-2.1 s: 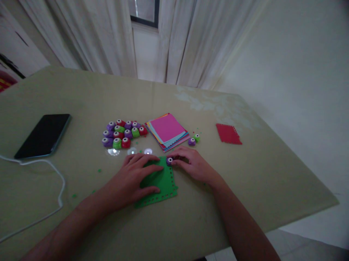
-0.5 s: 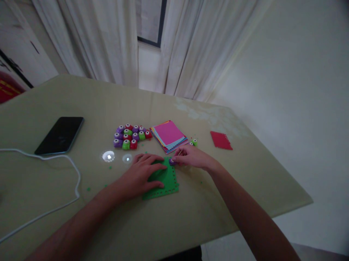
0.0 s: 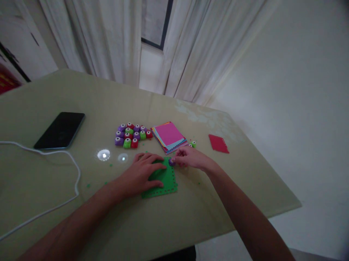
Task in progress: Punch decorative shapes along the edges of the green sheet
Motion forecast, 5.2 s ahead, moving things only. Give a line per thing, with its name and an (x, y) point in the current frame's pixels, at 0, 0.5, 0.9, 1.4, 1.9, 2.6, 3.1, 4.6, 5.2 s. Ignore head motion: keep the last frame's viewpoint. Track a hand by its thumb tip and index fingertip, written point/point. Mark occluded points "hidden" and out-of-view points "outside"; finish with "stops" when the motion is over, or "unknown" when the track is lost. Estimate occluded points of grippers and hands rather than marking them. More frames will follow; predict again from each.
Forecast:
purple craft punch: (172, 162) (172, 161) (172, 161) (176, 159) (187, 148) stops
red craft punch: (135, 143) (135, 143) (135, 143) (135, 143) (135, 144) (143, 146) (172, 150) (173, 162) (173, 162)
left hand: (162, 183)/(167, 170) (163, 183)/(167, 169) (162, 183)/(167, 169) (161, 183)/(166, 167) (142, 150)/(143, 142) (145, 148)/(144, 144) (163, 167)/(159, 152) (157, 164)/(157, 162) (156, 163)/(156, 160)
right hand: (170, 160)/(176, 161) (171, 161)/(177, 158) (170, 161)/(178, 160) (175, 159)/(176, 157) (186, 146)/(185, 145) (171, 154)/(171, 153) (173, 156)/(173, 148) (175, 162)/(171, 159) (174, 165)/(171, 160)

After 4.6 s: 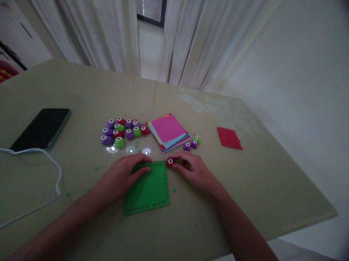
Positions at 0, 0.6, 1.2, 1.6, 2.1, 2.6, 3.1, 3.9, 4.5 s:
red craft punch: (170, 163) (170, 163) (174, 158) (174, 157) (174, 158) (169, 165) stops
left hand: (150, 166)/(151, 163) (149, 166)/(151, 162) (150, 162)/(149, 164) (152, 163)/(150, 166) (153, 163)/(150, 166) (154, 167)/(155, 158) (157, 192)/(164, 171) (154, 188)/(163, 171) (154, 189)/(163, 171)
right hand: (172, 164)/(167, 160) (171, 167)/(168, 161) (175, 162)/(174, 155) (176, 162)/(175, 155) (176, 164)/(174, 157) (170, 169)/(167, 162) stops

